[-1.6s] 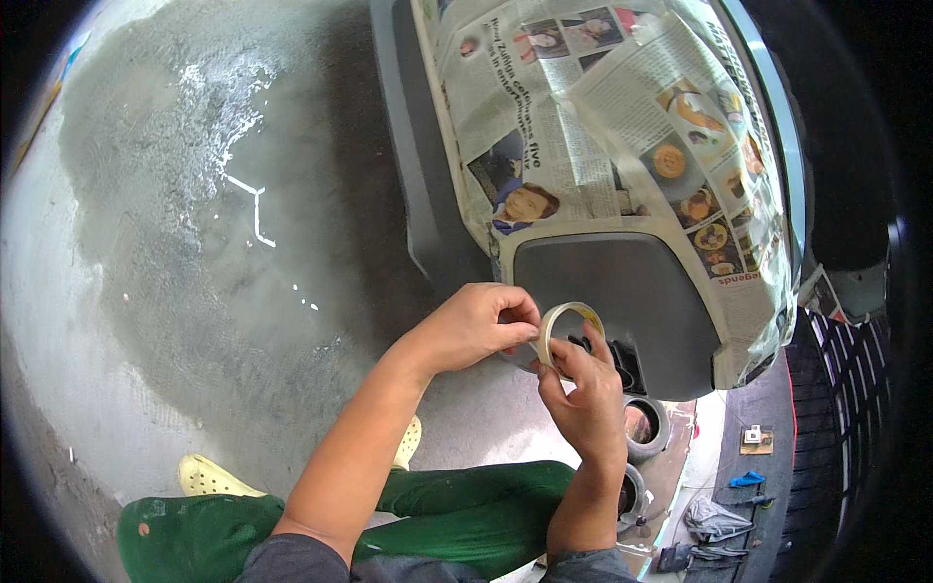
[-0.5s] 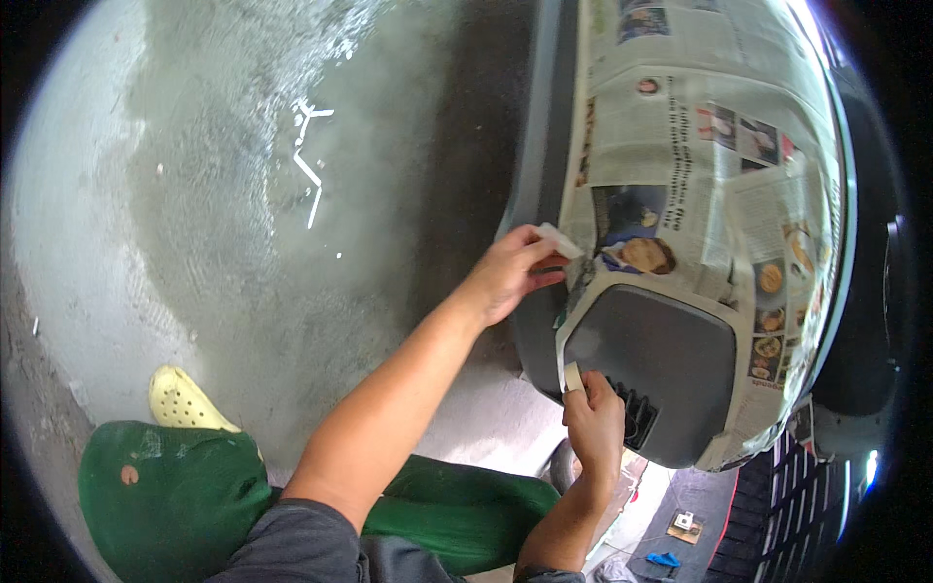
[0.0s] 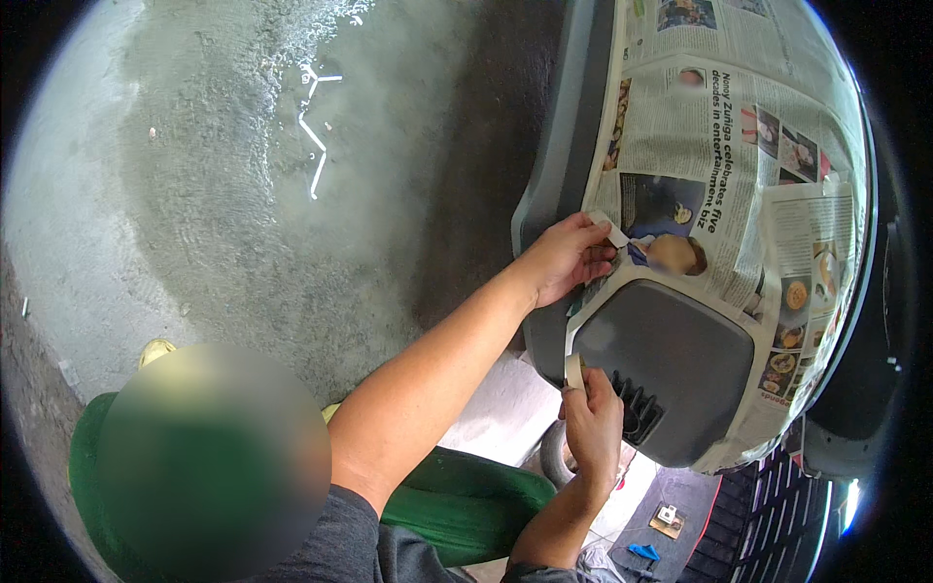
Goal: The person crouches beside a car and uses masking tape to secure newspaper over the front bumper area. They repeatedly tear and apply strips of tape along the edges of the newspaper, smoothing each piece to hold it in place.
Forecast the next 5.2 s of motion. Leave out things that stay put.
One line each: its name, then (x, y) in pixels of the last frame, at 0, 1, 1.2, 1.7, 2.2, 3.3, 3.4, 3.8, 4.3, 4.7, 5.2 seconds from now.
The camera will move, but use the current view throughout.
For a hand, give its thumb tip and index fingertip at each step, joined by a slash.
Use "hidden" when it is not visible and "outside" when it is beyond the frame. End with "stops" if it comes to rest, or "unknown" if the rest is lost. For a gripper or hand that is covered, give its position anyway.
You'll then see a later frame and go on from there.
roll of masking tape: (574, 375) (569, 363) (568, 364) (564, 371) (602, 361) (599, 368) (596, 371) (585, 362) (564, 376) (559, 381) (554, 380)
strip of masking tape: hidden hidden hidden hidden hidden hidden hidden hidden (592, 246) (604, 239) (612, 232)
left hand: (606, 225)/(609, 226) (601, 228)/(594, 225) (592, 236)/(593, 229) (616, 254)/(621, 244) (582, 296)/(585, 292) (580, 359)/(570, 355) (577, 363)/(564, 358) (586, 354)/(581, 344) (590, 246)/(586, 238) (601, 246)/(594, 233) (605, 241)/(594, 219)
right hand: (574, 393)/(574, 380) (566, 387)/(564, 370) (566, 386)/(564, 373) (561, 394)/(562, 382) (581, 387)/(584, 363) (575, 387)/(577, 370) (574, 388)/(574, 374) (581, 374)/(570, 374) (562, 395)/(559, 384) (558, 401)/(556, 387) (552, 401)/(550, 389)

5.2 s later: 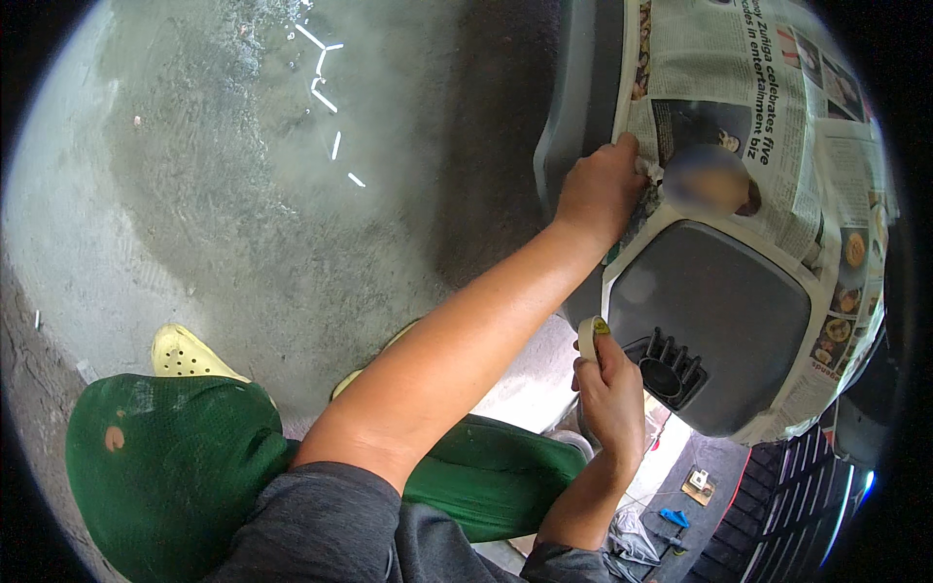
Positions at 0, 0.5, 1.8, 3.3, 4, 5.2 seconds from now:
roll of masking tape: (590, 338) (586, 342) (642, 298) (607, 337) (598, 332) (586, 334)
left hand: (640, 180)/(626, 156) (628, 163)/(627, 142) (618, 294)/(616, 286) (637, 177)/(636, 185) (658, 186)/(645, 186) (665, 193)/(653, 181)
right hand: (588, 362)/(586, 348) (583, 365)/(583, 353) (615, 320)/(618, 301) (609, 349)/(607, 339) (595, 352)/(594, 346) (579, 353)/(580, 349)

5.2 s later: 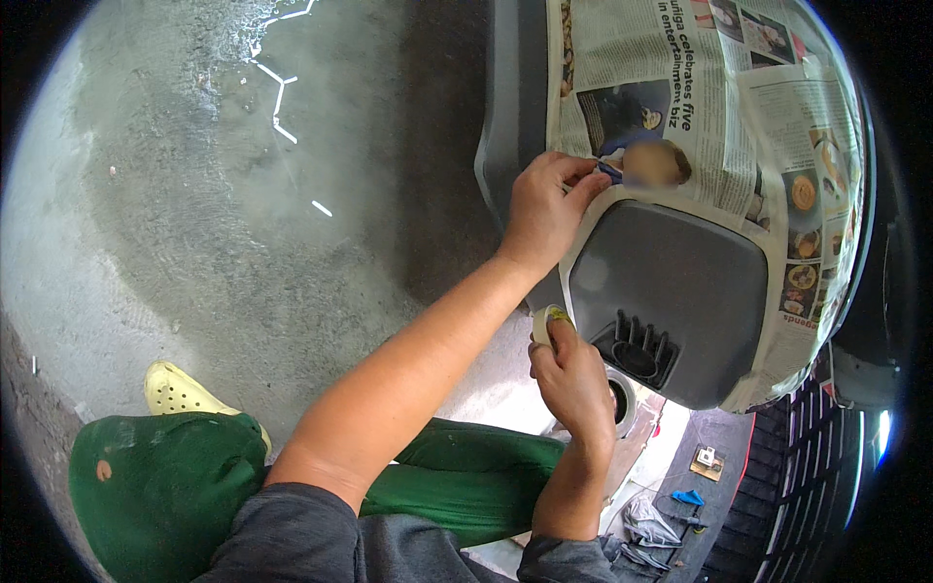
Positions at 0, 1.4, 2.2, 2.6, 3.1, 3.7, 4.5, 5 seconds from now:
roll of masking tape: (548, 326) (611, 306) (548, 332) (556, 334) (551, 335) (541, 337) (533, 331) (524, 326)
strip of masking tape: hidden hidden (551, 166) (567, 174) (577, 170) hidden hidden hidden
left hand: (603, 180)/(591, 170) (584, 302)/(574, 299) (535, 168)/(529, 155) (554, 177)/(549, 161) (564, 170)/(554, 151) (550, 138)/(542, 47) (542, 184)/(560, 175) (567, 172)/(573, 160)
right hand: (543, 345)/(545, 342) (587, 331)/(586, 321) (547, 348)/(548, 349) (544, 350)/(550, 353) (541, 356)/(545, 357) (528, 359)/(535, 358) (521, 358)/(529, 355) (512, 354)/(519, 344)

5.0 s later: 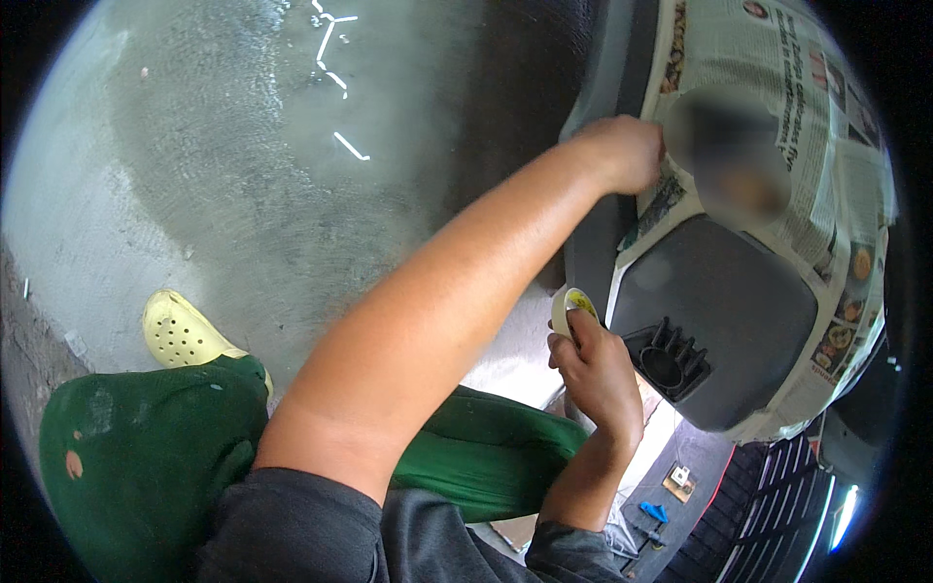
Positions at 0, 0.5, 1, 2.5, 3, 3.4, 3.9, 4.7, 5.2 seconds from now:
roll of masking tape: (573, 312) (501, 353) (508, 388) (562, 299) (559, 297) (563, 286) (582, 279) (578, 280) (584, 275)
left hand: (643, 165)/(649, 154) (591, 236)/(611, 218) (637, 263)/(658, 223) (609, 235)/(607, 228) (617, 235)/(613, 221) (616, 243)/(618, 232) (582, 271)/(592, 257) (579, 278)/(580, 267) (585, 275)/(574, 262)
right hand: (557, 339)/(563, 329) (488, 392)/(500, 384) (486, 430)/(511, 419) (558, 310)/(558, 320) (554, 317)/(549, 312) (550, 312)/(549, 290) (559, 301)/(564, 282) (552, 298)/(564, 289) (555, 304)/(567, 292)

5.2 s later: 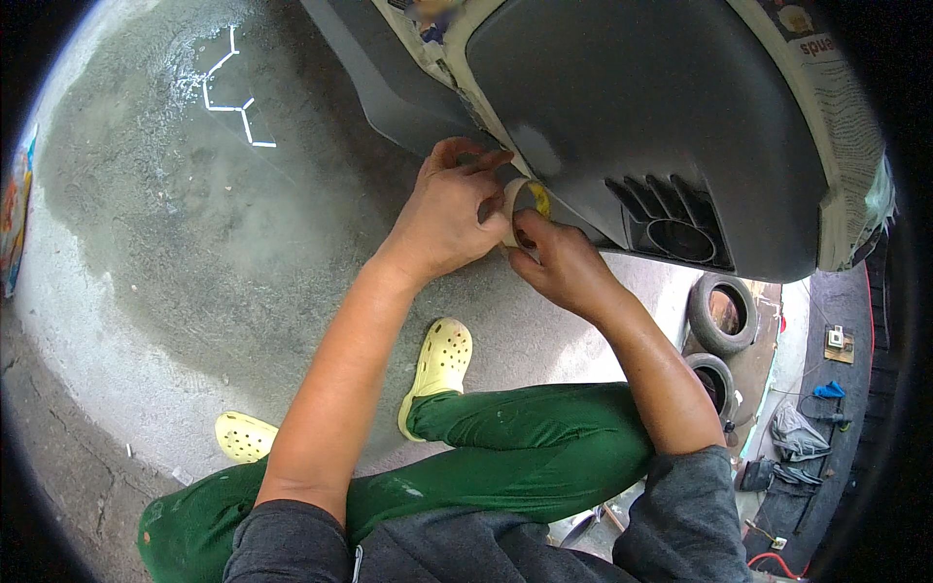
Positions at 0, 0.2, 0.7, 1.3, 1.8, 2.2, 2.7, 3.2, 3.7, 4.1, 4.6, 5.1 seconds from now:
roll of masking tape: (523, 210) (518, 219) hidden hidden hidden hidden hidden hidden hidden (586, 291) (582, 295) (558, 296)
strip of masking tape: hidden hidden (513, 197) (518, 182) (522, 169) (525, 159) (528, 162) hidden hidden hidden hidden hidden
left hand: (497, 211)/(488, 206) (500, 216)/(491, 203) (495, 188)/(502, 178) (500, 170)/(503, 157) (513, 162)/(506, 149) (504, 150)/(491, 140) (524, 181)/(514, 156) (587, 184)/(528, 144) (503, 183)/(510, 170) (583, 284)/(572, 289) (574, 307)/(569, 300) (553, 295)/(545, 292)
right hand: (513, 257)/(520, 238) (507, 254)/(511, 235) (511, 274)/(529, 280) (526, 223)/(521, 166) (531, 231)/(529, 187) (533, 227)/(535, 162) (545, 273)/(548, 256) (560, 268)/(561, 265) (510, 294)/(515, 269) (581, 315)/(581, 306) (579, 314)/(578, 299) (558, 314)/(554, 296)

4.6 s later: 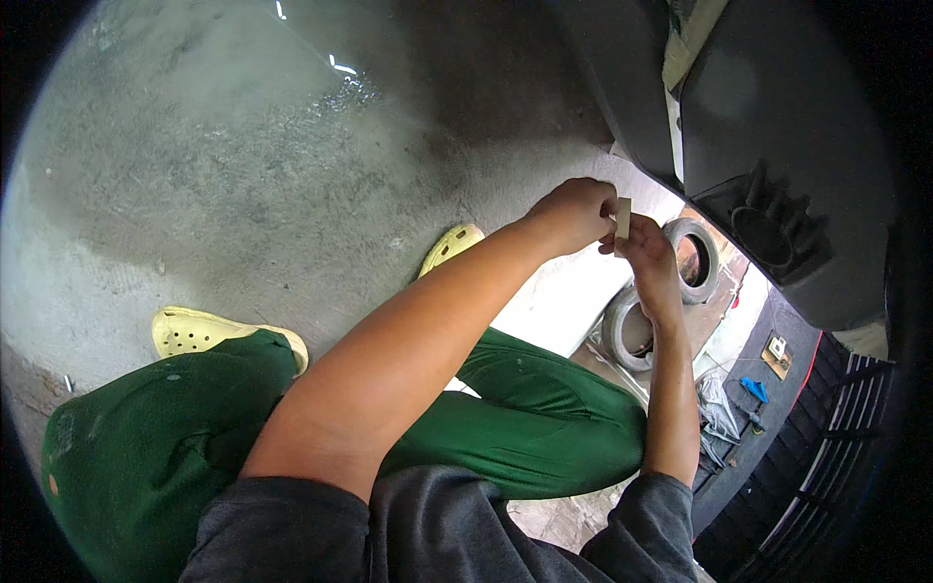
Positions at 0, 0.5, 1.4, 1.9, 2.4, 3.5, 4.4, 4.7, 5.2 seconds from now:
roll of masking tape: (622, 219) (597, 210) (590, 173) (593, 174) (593, 179) (627, 157) (632, 194) (626, 178) (617, 142)
left hand: (610, 229)/(604, 217) (589, 205)/(578, 197) (578, 183)/(572, 165) (579, 183)/(575, 169) (575, 180)/(571, 172) (612, 164)/(610, 145) (610, 154)/(604, 149) (610, 105)/(600, 105) (631, 71)/(631, 60)
right hand: (614, 240)/(613, 220) (594, 231)/(589, 206) (579, 200)/(577, 173) (582, 201)/(584, 167) (583, 204)/(585, 181) (610, 182)/(613, 153) (619, 218)/(640, 171) (630, 197)/(634, 159) (626, 154)/(634, 104)

